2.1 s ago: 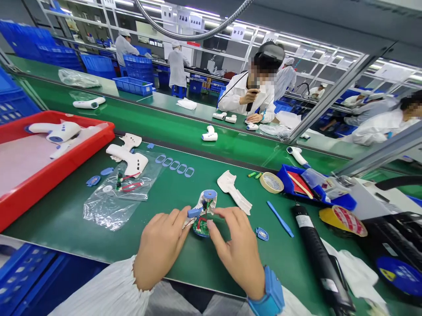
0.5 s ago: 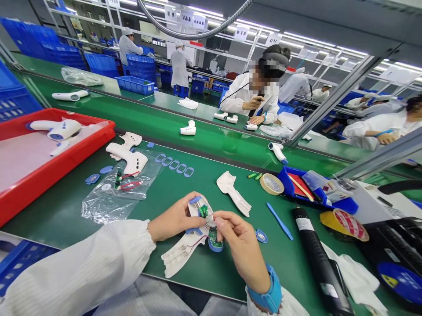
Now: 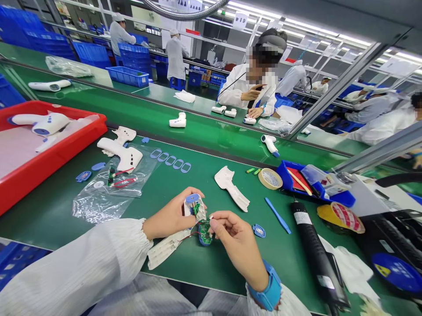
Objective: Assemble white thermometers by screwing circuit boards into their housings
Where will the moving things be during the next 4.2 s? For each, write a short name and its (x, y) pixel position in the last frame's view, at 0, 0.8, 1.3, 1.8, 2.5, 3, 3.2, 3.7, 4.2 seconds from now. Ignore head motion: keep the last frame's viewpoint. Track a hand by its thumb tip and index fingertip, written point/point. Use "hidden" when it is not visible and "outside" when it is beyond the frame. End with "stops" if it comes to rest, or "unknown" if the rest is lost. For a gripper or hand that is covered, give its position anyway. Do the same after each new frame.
white thermometer body with blue trigger: (183, 230) (181, 235) (181, 236) (181, 238) (184, 237) stops
circuit board with blue-framed display: (205, 233) (203, 233) (203, 230) (202, 233) (198, 225) hidden hidden hidden (206, 229)
left hand: (197, 220)/(204, 199) (199, 212)/(200, 207) (197, 212)/(200, 206) (196, 213)/(200, 207) (194, 211)/(199, 207) (194, 210)/(199, 208) (194, 209)/(198, 208) (194, 209)/(199, 207) (194, 202)/(197, 203)
right hand: (211, 220)/(209, 219) (215, 217)/(210, 218) (208, 223)/(205, 228) (205, 224)/(202, 231) (203, 219)/(203, 228) (203, 219)/(206, 227) (202, 220)/(206, 227) (204, 219)/(207, 228) (209, 216)/(207, 213)

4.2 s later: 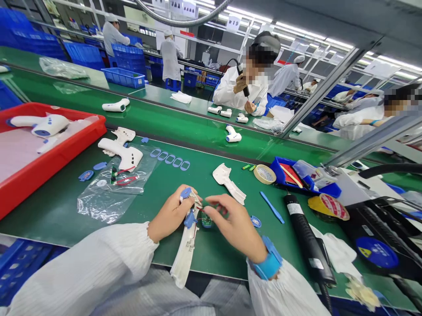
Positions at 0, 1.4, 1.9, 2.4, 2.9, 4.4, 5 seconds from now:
white thermometer body with blue trigger: (189, 228) (223, 190) (219, 192) (218, 194) (218, 196) (216, 212) (214, 211)
circuit board with blue-framed display: (207, 219) (221, 205) (221, 199) (219, 200) (220, 200) (210, 197) (211, 197)
left hand: (195, 196)/(198, 196) (215, 193)/(221, 185) (217, 193)/(221, 185) (214, 197)/(223, 187) (222, 211)/(225, 192) (222, 194)/(221, 202) (221, 209)/(214, 198)
right hand: (209, 207)/(207, 205) (222, 212)/(224, 198) (222, 204)/(220, 195) (220, 204)/(221, 197) (221, 205)/(229, 203) (225, 212)/(226, 202) (227, 218)/(219, 210)

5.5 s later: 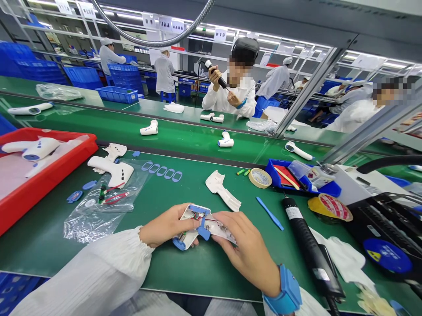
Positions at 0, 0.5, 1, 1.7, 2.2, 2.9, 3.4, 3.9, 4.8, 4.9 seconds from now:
white thermometer body with blue trigger: (204, 226) (189, 222) (173, 226) (194, 231) (202, 220) (201, 215) (192, 224) (204, 211) (209, 215) (209, 214)
circuit board with blue-framed display: (199, 210) (180, 218) (178, 209) (190, 213) hidden hidden hidden hidden hidden hidden
white housing cover half: (222, 190) (220, 189) (209, 234) (193, 233) (201, 227) (200, 213) (197, 222) (205, 215) (209, 220) (209, 220)
blue battery cover: (253, 231) (253, 231) (253, 231) (253, 231) (253, 231) (253, 231) (255, 231) (245, 220) (220, 213) (220, 213)
left hand: (204, 220)/(204, 213) (177, 226)/(185, 216) (172, 207)/(185, 208) (187, 233)/(191, 217) (200, 237)/(202, 215) (188, 213)/(188, 196) (207, 229)/(210, 211) (213, 218)/(215, 208) (214, 221)/(218, 211) (214, 220)/(218, 212)
right hand: (217, 234)/(211, 217) (225, 204)/(226, 191) (236, 240)/(225, 230) (212, 238)/(212, 233) (208, 229)/(205, 214) (205, 232)/(207, 209) (251, 236)/(242, 222) (249, 216)/(243, 209) (221, 208)/(216, 205) (221, 208)/(216, 204)

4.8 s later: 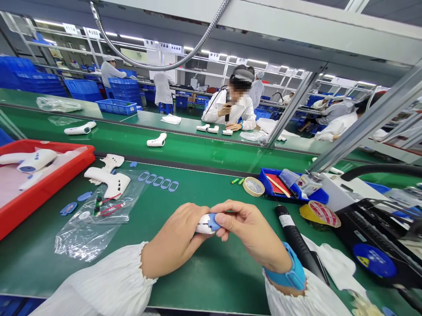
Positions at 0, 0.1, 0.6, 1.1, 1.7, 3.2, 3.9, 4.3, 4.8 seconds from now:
white thermometer body with blue trigger: (204, 224) (204, 223) (207, 219) (217, 219) (207, 231) (203, 231) (218, 238) stops
circuit board with blue-framed display: hidden hidden hidden (196, 220) hidden (191, 233) hidden hidden hidden
white housing cover half: (204, 229) (204, 229) (206, 221) (218, 223) (206, 225) (207, 236) (218, 238) stops
blue battery cover: (214, 221) (214, 222) (218, 217) (250, 218) (245, 222) (242, 231) (238, 263) stops
black electric screwdriver: (300, 246) (300, 246) (300, 246) (300, 246) (300, 246) (300, 246) (300, 246) (303, 249) (348, 260)
left hand: (209, 230)/(213, 220) (209, 228)/(212, 221) (210, 221)/(214, 218) (214, 232)/(215, 217) (193, 200)/(204, 211) (188, 205)/(189, 221) (220, 195)/(218, 192) (261, 186)/(260, 181) (259, 180)/(257, 177)
right hand: (214, 216)/(210, 213) (214, 216)/(210, 212) (211, 221)/(209, 205) (217, 223)/(219, 211) (221, 233)/(230, 215) (236, 226)/(227, 222) (327, 254)/(314, 245) (312, 256)/(295, 253) (348, 268)/(344, 253)

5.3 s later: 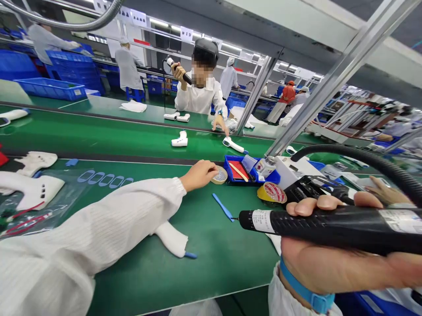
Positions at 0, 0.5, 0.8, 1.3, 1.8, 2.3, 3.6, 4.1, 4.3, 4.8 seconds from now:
white thermometer body with blue trigger: (171, 238) (160, 224) (158, 224) (161, 224) (161, 225) (161, 224) (134, 239) (134, 238) (130, 238) (125, 240)
blue battery cover: (191, 255) (190, 257) (189, 256) (192, 256) (193, 257) (193, 256) (141, 183) stops
black electric screwdriver: (340, 228) (258, 216) (250, 215) (223, 203) (209, 198) (204, 197) hidden hidden hidden (239, 222)
pair of green batteries: (201, 171) (201, 171) (201, 171) (201, 171) (201, 171) (201, 171) (196, 172) (180, 172) (171, 172) (142, 189)
left hand: (218, 173)/(216, 177) (183, 235)/(181, 234) (181, 234)/(182, 235) (181, 260)/(186, 233) (182, 259)/(185, 237) (182, 258)/(184, 237) (144, 184)/(149, 192) (144, 184)/(149, 194) (138, 180)/(145, 193) (137, 182)/(144, 196)
right hand: (286, 207)/(274, 185) (311, 217)/(254, 183) (305, 219)/(249, 182) (242, 212)/(221, 181) (224, 203)/(207, 182) (220, 203)/(200, 182) (196, 177)/(196, 170) (187, 174)/(188, 169) (168, 170)/(170, 170) (130, 191)/(137, 190)

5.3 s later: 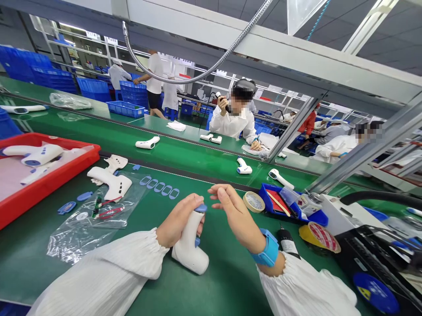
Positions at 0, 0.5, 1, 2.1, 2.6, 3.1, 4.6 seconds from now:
white thermometer body with blue trigger: (189, 241) (192, 254) (186, 184) (161, 150) stops
blue battery cover: (200, 208) (201, 229) (198, 170) hidden hidden hidden hidden
white and blue assembled thermometer: (37, 154) (37, 154) (37, 154) (37, 154) (18, 137) (168, 205) (193, 230)
left hand: (203, 195)/(202, 208) (210, 211)/(212, 234) (205, 174)/(204, 171) outside outside/(9, 131) (135, 193)/(153, 200) (191, 209)/(191, 196)
right hand: (220, 188)/(212, 191) (206, 231)/(195, 217) (204, 199)/(198, 199) (165, 211)/(167, 214) (163, 213)/(165, 214) (188, 221)/(180, 225) (223, 249)/(223, 247)

